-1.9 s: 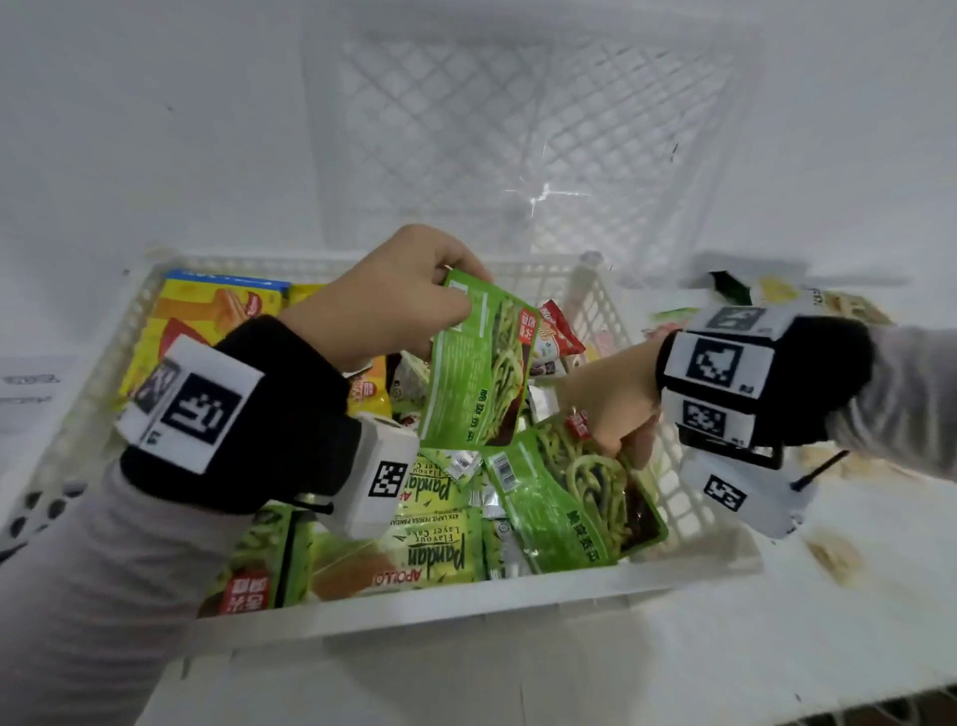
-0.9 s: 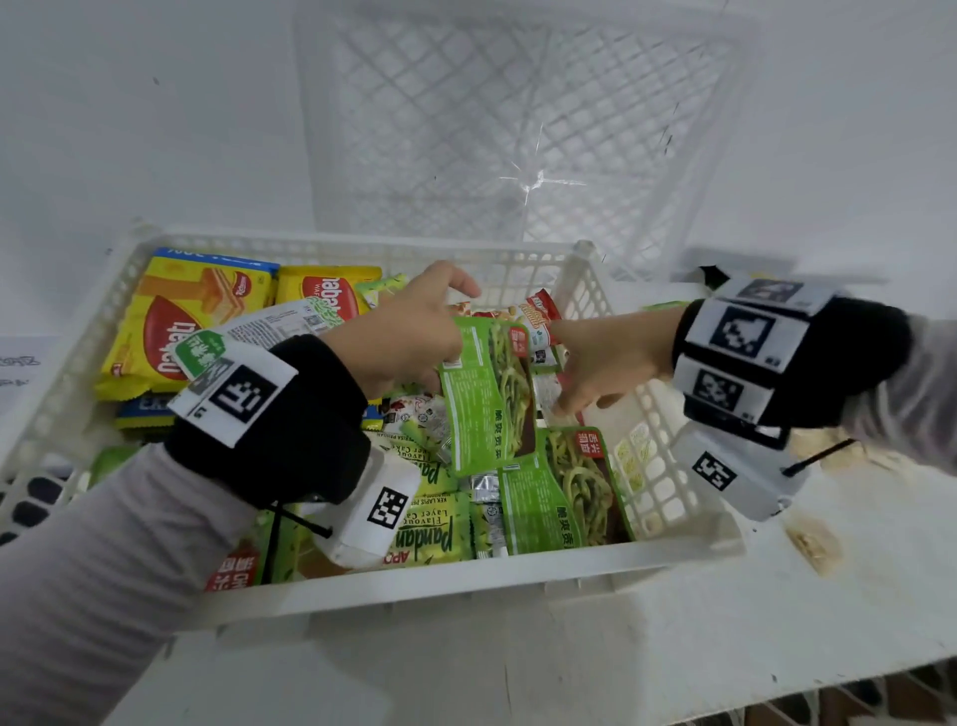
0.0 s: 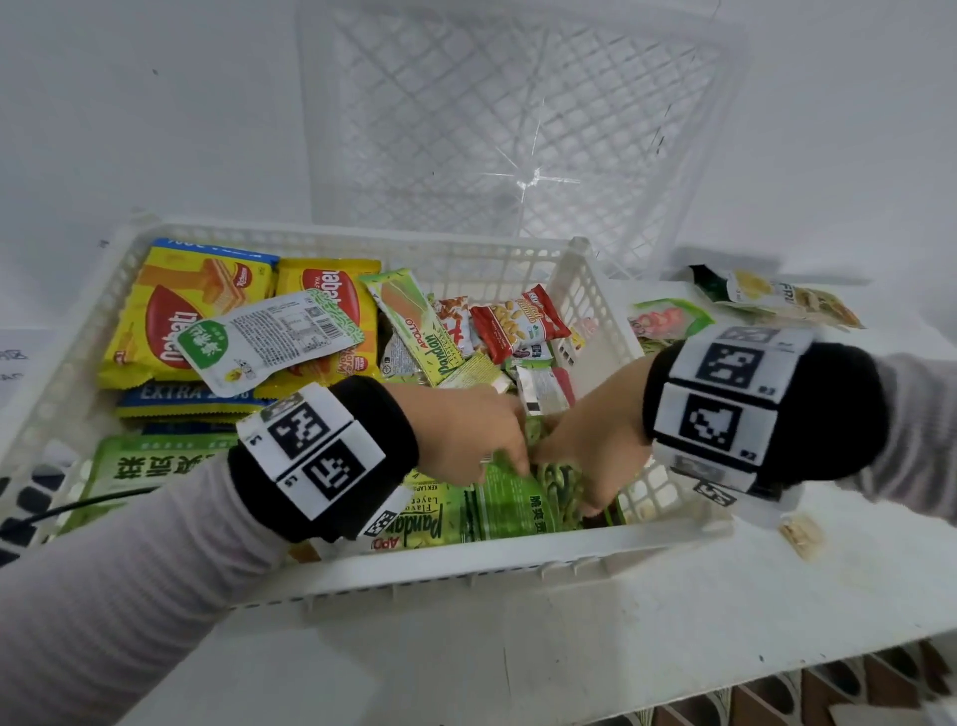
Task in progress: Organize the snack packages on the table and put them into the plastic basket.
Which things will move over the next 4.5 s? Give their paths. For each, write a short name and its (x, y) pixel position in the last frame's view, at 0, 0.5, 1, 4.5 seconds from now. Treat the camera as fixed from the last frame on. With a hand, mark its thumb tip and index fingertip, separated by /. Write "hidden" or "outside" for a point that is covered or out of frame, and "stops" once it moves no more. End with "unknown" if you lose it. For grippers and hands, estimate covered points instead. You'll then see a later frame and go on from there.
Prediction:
green pandan cake packet: (416, 325) (416, 325) (432, 336) (516, 431)
left hand: (482, 470)/(533, 470) (458, 480)/(524, 497) (419, 304)/(448, 290) (514, 370)/(488, 368)
right hand: (576, 502)/(545, 459) (591, 516)/(516, 477) (477, 358)/(439, 349) (515, 353)/(520, 334)

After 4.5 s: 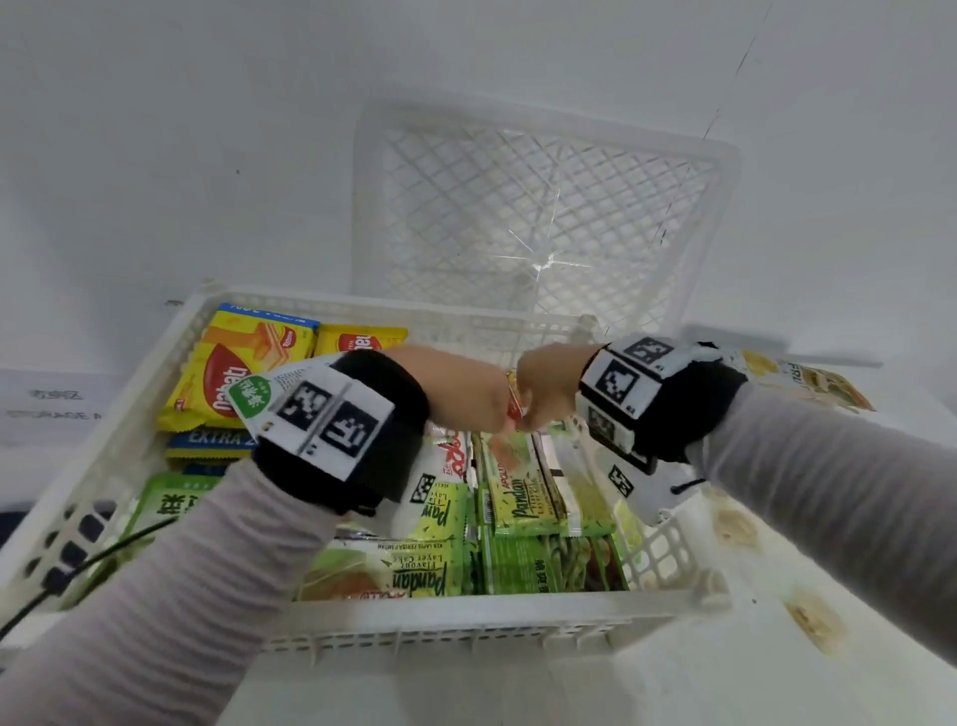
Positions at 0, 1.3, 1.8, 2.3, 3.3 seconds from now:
white sachet with round green label: (278, 383) (340, 331) (442, 419) (463, 461) (453, 453)
green and silver cake packet: hidden (433, 396) (490, 421) (488, 448) (486, 450)
red and white snack packet: (516, 395) (540, 382) stops
left hand: (521, 433)/(497, 431) (332, 312)/(353, 316) (438, 404)/(452, 375) (463, 483)/(436, 441) (431, 465)/(452, 418)
right hand: (523, 417)/(529, 400) (430, 388)/(437, 362) (485, 409)/(469, 387) (505, 446)/(480, 413) (468, 466)/(477, 449)

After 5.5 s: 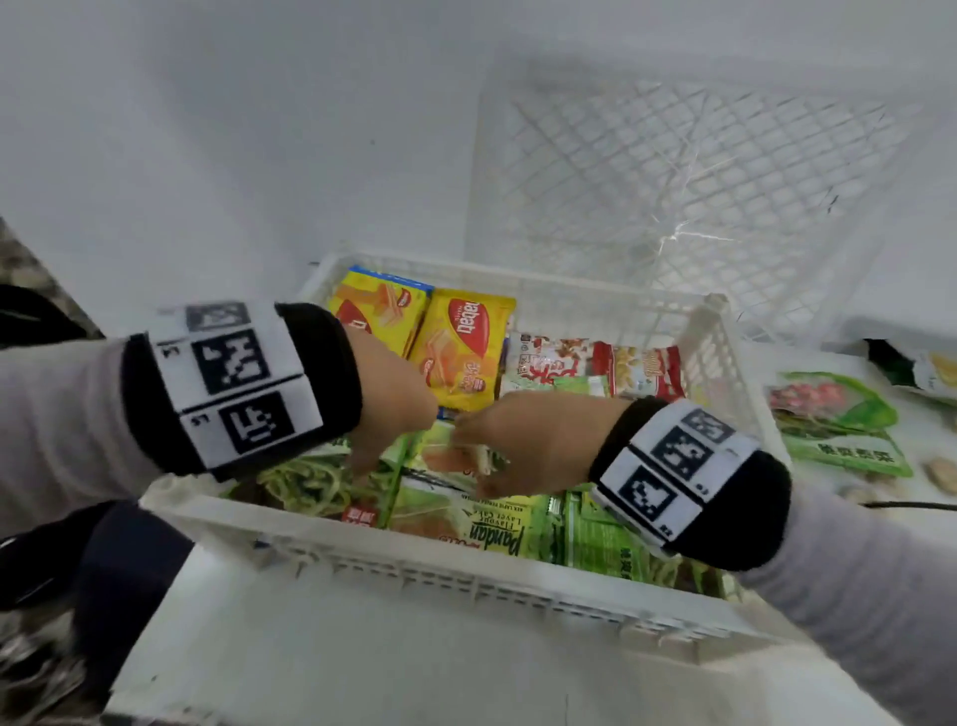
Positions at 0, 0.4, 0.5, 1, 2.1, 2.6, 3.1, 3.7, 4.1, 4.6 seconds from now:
large green vegetable snack pouch: (842, 451) (842, 451) (842, 451) (842, 451) (842, 451) (842, 451) (798, 422) (812, 416) (800, 427) (796, 431)
green tofu pouch with pink hearts: (827, 403) (827, 403) (827, 403) (827, 403) (827, 403) (827, 403) (816, 404) (804, 407) (796, 408) (789, 414)
green and silver cake packet: hidden hidden hidden hidden (799, 533) (799, 533) (820, 477) (844, 413) (861, 370) (877, 480)
small white printed snack sachets: hidden hidden hidden hidden (722, 412) (722, 412) (722, 412) (748, 420) (796, 396) (834, 503)
right hand: (468, 484)/(461, 441) (471, 514)/(423, 448) (472, 519)/(423, 451) (507, 421)/(474, 370) outside/(954, 419) (874, 480)/(832, 390) (818, 455)/(760, 387) (839, 424)/(778, 394) (830, 438)/(792, 403) (819, 439)/(803, 420)

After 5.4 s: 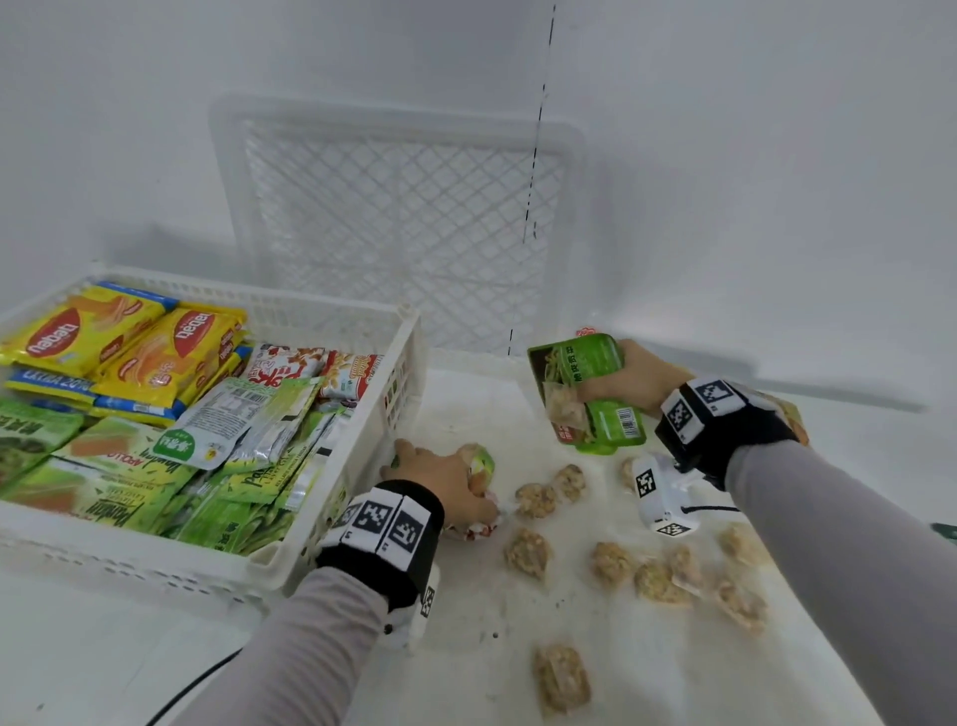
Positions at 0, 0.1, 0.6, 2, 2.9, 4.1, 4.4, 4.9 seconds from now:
large green vegetable snack pouch: (583, 389) (584, 393) (590, 406) (564, 413) (576, 406) (248, 310) (242, 363) (223, 360)
green and silver cake packet: (478, 466) (481, 466) (482, 495) (492, 529) (514, 436) (216, 309) (174, 413) (174, 413)
small white printed snack sachets: (476, 524) (476, 526) (476, 527) (493, 552) (505, 478) (197, 368) stops
left hand: (491, 509)/(451, 492) (491, 511)/(454, 493) (476, 526)/(457, 463) (471, 544)/(497, 482) (499, 459)/(488, 416) (235, 352)/(234, 310) (220, 329)/(225, 271) (214, 299)/(223, 283)
right hand: (574, 399)/(568, 379) (573, 404)/(565, 379) (580, 415)/(566, 382) (555, 423)/(541, 375) (565, 415)/(553, 356) (251, 331)/(253, 291) (216, 318)/(253, 287) (243, 350)/(216, 344)

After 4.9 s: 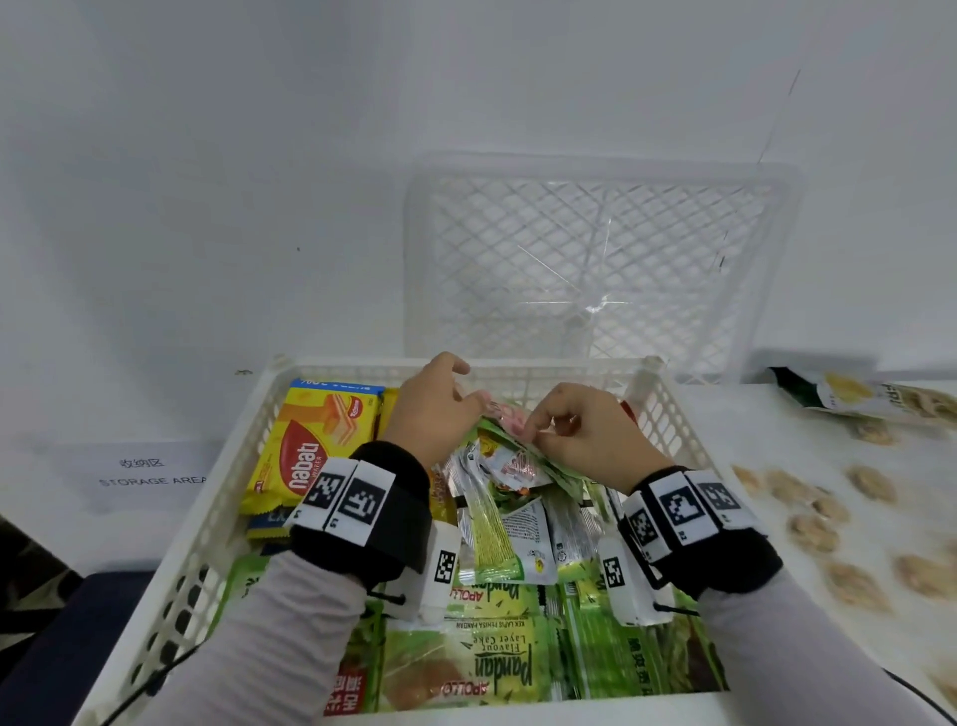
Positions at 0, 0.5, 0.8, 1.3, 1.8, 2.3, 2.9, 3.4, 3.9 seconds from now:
large green vegetable snack pouch: (531, 454) (520, 431) (526, 426) (440, 395) (297, 536) (309, 631) (318, 647) (314, 646) (349, 666)
green tofu pouch with pink hearts: (513, 419) (505, 402) hidden hidden hidden (505, 448) (505, 448) (505, 448) (519, 452)
left hand: (486, 385)/(469, 364) (511, 423)/(484, 361) (496, 408)/(494, 355) (415, 350)/(438, 345) (257, 553)/(276, 544) (188, 668)/(247, 650) (272, 647)/(284, 593) (271, 625)/(288, 584) (434, 479)/(448, 455)
right hand: (528, 437)/(522, 438) (516, 416)/(521, 412) (522, 391)/(553, 394) (508, 445)/(502, 422) (327, 513)/(319, 458) (349, 608)/(348, 586) (349, 689)/(289, 610) (343, 685)/(276, 616) (499, 425)/(455, 417)

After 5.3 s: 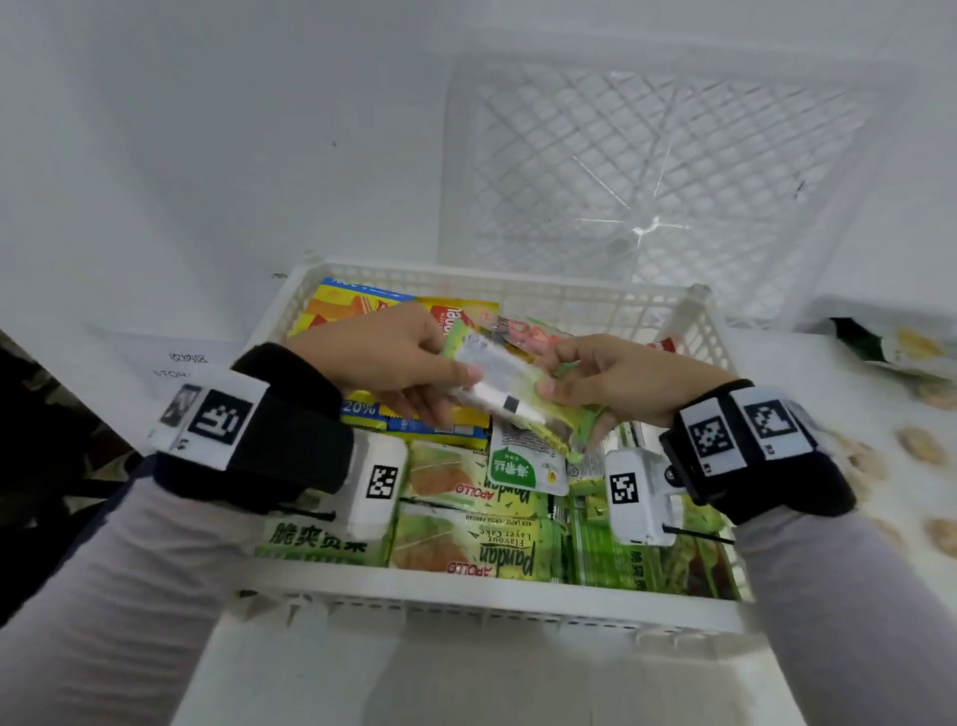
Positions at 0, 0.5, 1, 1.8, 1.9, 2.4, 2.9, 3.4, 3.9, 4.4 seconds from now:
green tofu pouch with pink hearts: (526, 338) (526, 338) (526, 338) (562, 351) (559, 349) (576, 335) (676, 488) (681, 519) (671, 527) (665, 518)
green and silver cake packet: (516, 389) (493, 462) (483, 476) (523, 477) stops
left hand: (482, 371)/(453, 395) (459, 454)/(446, 458) (447, 474)/(449, 465) (494, 294)/(477, 300) (497, 291)/(471, 291) (498, 314)/(517, 291) (629, 399)/(640, 394) (652, 507)/(676, 478) (598, 541)/(678, 572) (491, 327)/(525, 322)
right hand: (538, 395)/(541, 391) (526, 458)/(505, 447) (506, 496)/(519, 487) (597, 334)/(592, 324) (599, 350)/(605, 337) (614, 290)/(636, 257) (687, 407)/(622, 346) (681, 463)/(672, 414) (685, 520)/(655, 484) (547, 377)/(568, 380)

